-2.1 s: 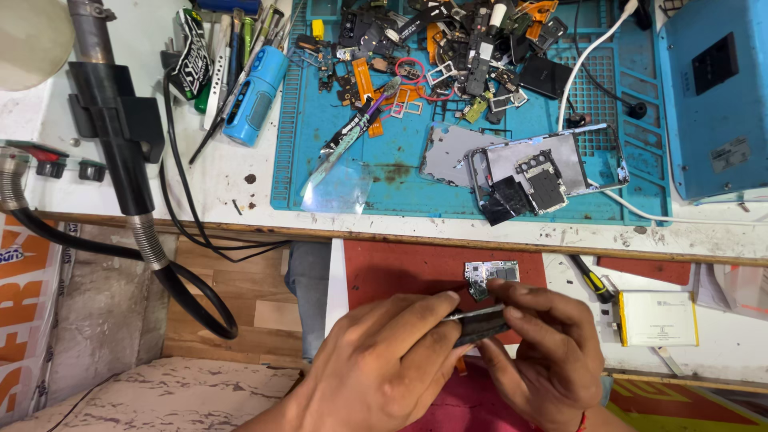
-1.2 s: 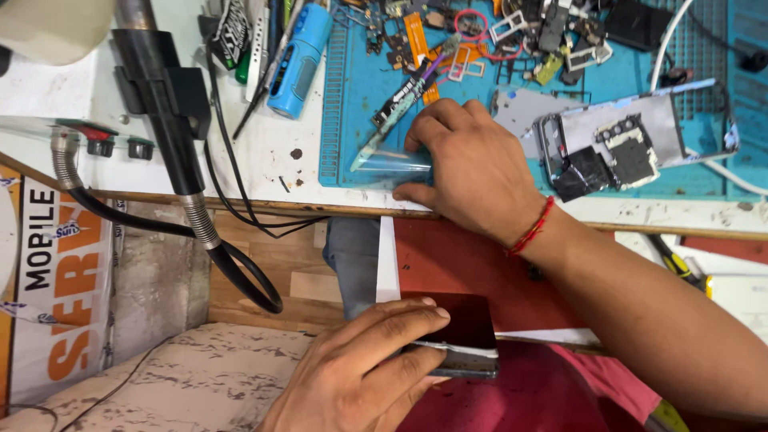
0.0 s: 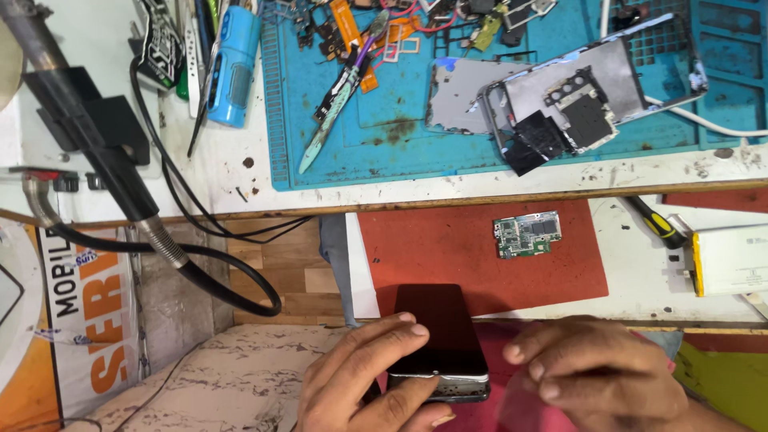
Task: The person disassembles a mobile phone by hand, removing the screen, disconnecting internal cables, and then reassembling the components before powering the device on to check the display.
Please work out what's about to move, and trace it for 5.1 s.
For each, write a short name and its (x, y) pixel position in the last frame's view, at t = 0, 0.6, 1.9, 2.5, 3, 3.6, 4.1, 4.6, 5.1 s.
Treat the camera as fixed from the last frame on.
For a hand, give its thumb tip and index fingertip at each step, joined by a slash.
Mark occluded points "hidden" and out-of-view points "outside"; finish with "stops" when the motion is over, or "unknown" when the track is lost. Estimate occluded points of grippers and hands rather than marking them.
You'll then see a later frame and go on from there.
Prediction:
black smartphone with loose screen: (442, 342) (437, 352) (407, 377) (413, 376) (415, 372) (434, 372) (430, 380) stops
clear plastic pry sheet: (534, 394) (507, 386) (512, 407) (505, 416) (575, 405) (526, 411) (553, 372) (527, 363) (502, 375)
left hand: (450, 415)/(435, 375) (450, 422)/(437, 392) outside/(408, 414) outside/(407, 423) outside/(412, 418) outside/(429, 415) outside/(423, 416) outside/(421, 416) outside/(414, 419)
right hand: (571, 412)/(549, 393) (525, 399)/(539, 386) (494, 366)/(512, 372) (489, 370)/(502, 374) (576, 375)/(600, 368) (528, 388)/(533, 376) (507, 351)/(516, 344) (500, 350)/(499, 338) (483, 347)/(480, 340)

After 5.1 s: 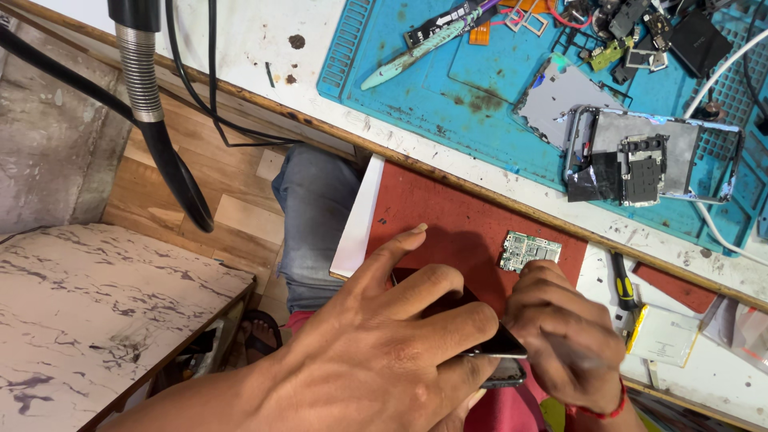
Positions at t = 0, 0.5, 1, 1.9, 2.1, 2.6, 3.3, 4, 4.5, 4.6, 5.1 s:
black smartphone with loose screen: (492, 341) (488, 335) (491, 333) (498, 338) (495, 332) (493, 313) (497, 312) (486, 330) (483, 328) (480, 328) (481, 322)
clear plastic pry sheet: (558, 356) (563, 358) (564, 360) (582, 370) (569, 304) (564, 257) (509, 244) stops
left hand: (483, 398)/(463, 375) (466, 395)/(466, 370) (470, 392)/(478, 366) (470, 404)/(483, 373) (457, 411)/(483, 368) (485, 362)/(502, 348) (489, 382)/(500, 367) (502, 382)/(501, 363) (485, 388)/(491, 364) (474, 392)/(484, 365) (465, 389)/(470, 365)
right hand: (516, 327)/(517, 320) (515, 341)/(517, 332) (515, 331)/(513, 324) (527, 350)/(532, 340) (566, 321)/(579, 305) (574, 300)/(621, 253) (550, 378)/(539, 334) (521, 363)/(533, 324) (516, 362)/(527, 322) (516, 358)/(523, 320) (523, 361)/(519, 327)

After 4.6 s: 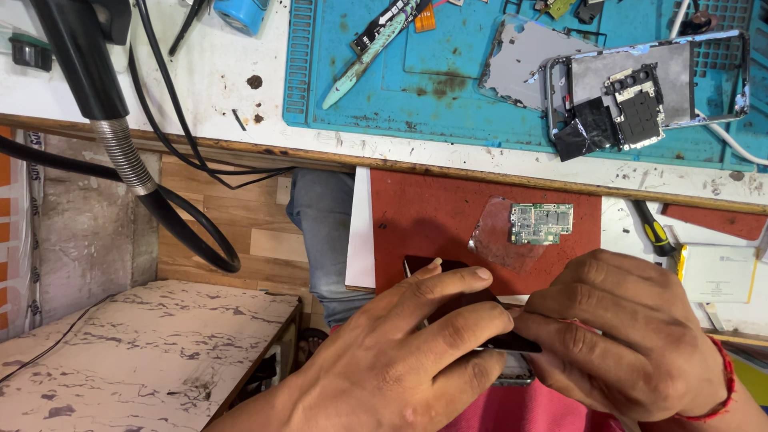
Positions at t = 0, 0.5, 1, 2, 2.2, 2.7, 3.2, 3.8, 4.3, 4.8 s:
black smartphone with loose screen: (478, 326) (476, 320) (468, 314) (464, 332) (465, 289) (447, 250) (451, 245) (517, 317) (500, 361) (481, 363)
left hand: (481, 396)/(488, 365) (474, 393)/(475, 366) (456, 390)/(449, 356) (418, 383)/(465, 373) (444, 341)/(461, 296) (450, 307)/(441, 189) (453, 308)/(449, 189) (524, 354)/(529, 229) (513, 340)/(527, 292) (498, 326)/(516, 316)
right hand: (524, 350)/(517, 312) (528, 355)/(513, 320) (526, 364)/(511, 324) (494, 349)/(451, 293) (466, 346)/(447, 229) (454, 335)/(471, 216) (452, 321)/(474, 219) (580, 335)/(601, 272) (560, 326)/(554, 284) (547, 334)/(531, 302)

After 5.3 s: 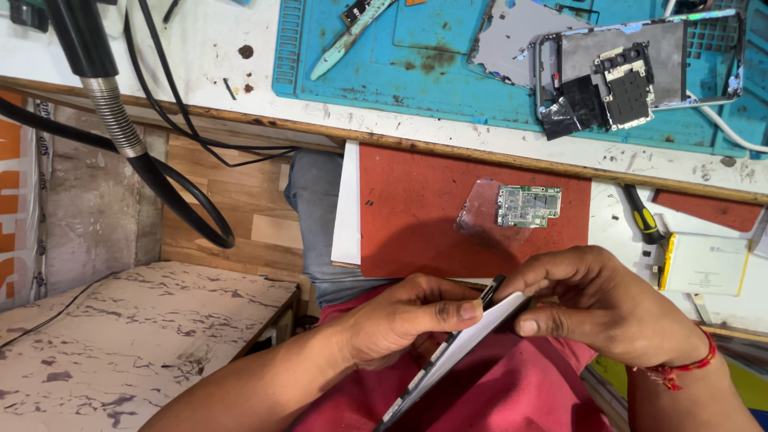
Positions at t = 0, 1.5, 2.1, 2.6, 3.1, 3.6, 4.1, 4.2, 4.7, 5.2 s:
black smartphone with loose screen: (454, 348) (459, 343) (456, 344) (456, 344) (458, 349) (460, 350) (468, 356) (470, 359) (467, 359) (470, 367)
left hand: (473, 306)/(488, 324) (476, 302)/(477, 336) (473, 300)/(476, 335) (474, 301)/(476, 333) (475, 303)/(489, 329) (484, 301)/(500, 323) (485, 310)/(502, 331) (486, 312)/(507, 326) (487, 312)/(504, 330) (488, 319)/(506, 327)
right hand: (525, 324)/(504, 300) (514, 327)/(498, 317) (515, 326)/(499, 316) (517, 329)/(501, 317) (521, 332)/(508, 316) (518, 340)/(502, 313) (528, 349)/(501, 339) (530, 353)/(502, 342) (539, 354)/(510, 324) (530, 363)/(503, 348)

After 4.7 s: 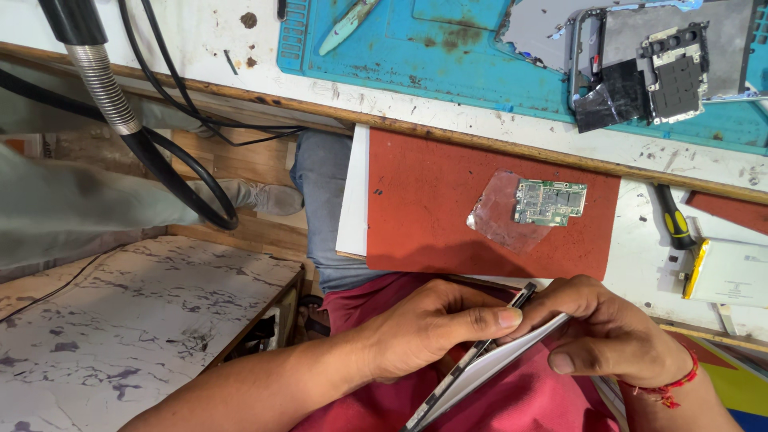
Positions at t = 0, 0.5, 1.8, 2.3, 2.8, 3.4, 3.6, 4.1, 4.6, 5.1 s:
black smartphone with loose screen: (480, 362) (483, 372) (486, 368) (482, 383) (485, 384) (525, 334) (503, 260) (479, 214) (466, 203) (439, 209)
left hand: (507, 316)/(522, 334) (508, 324)/(524, 332) (505, 320)/(519, 338) (507, 322)/(524, 336) (513, 321)/(533, 326) (465, 377)/(549, 233) (453, 310)/(512, 163) (434, 266)/(428, 123) (438, 269)/(416, 131) (425, 269)/(406, 137)
right hand: (557, 362)/(527, 327) (548, 370)/(519, 353) (559, 390)/(501, 360) (581, 421)/(515, 380) outside/(520, 382) (571, 395)/(565, 360) (545, 304)/(548, 285) (494, 287)/(552, 222) (455, 272)/(572, 135) (432, 250)/(468, 124)

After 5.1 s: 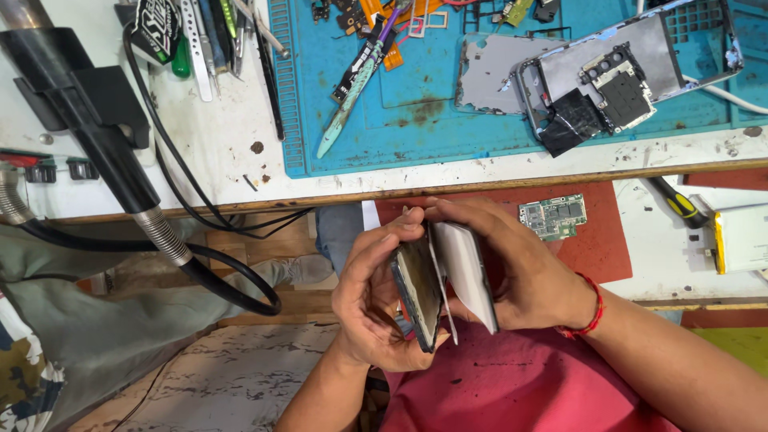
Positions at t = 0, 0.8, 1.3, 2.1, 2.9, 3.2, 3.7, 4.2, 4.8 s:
black smartphone with loose screen: (440, 281) (433, 288) (445, 296) (437, 314) (454, 309) (454, 306) (449, 306) (444, 278) (446, 288)
left hand: (443, 337)/(395, 235) (430, 344)/(382, 245) (447, 341)/(381, 248) (465, 340)/(376, 292) (481, 337)/(392, 292) (480, 339)/(393, 290) (476, 337)/(382, 289) (463, 319)/(369, 263) (472, 344)/(365, 285)
right hand: (447, 312)/(444, 204) (444, 316)/(432, 211) (436, 307)/(455, 198) (455, 293)/(470, 260) (459, 284)/(467, 267) (458, 281)/(462, 261) (462, 284)/(468, 262) (462, 280)/(464, 264) (477, 282)/(480, 260)

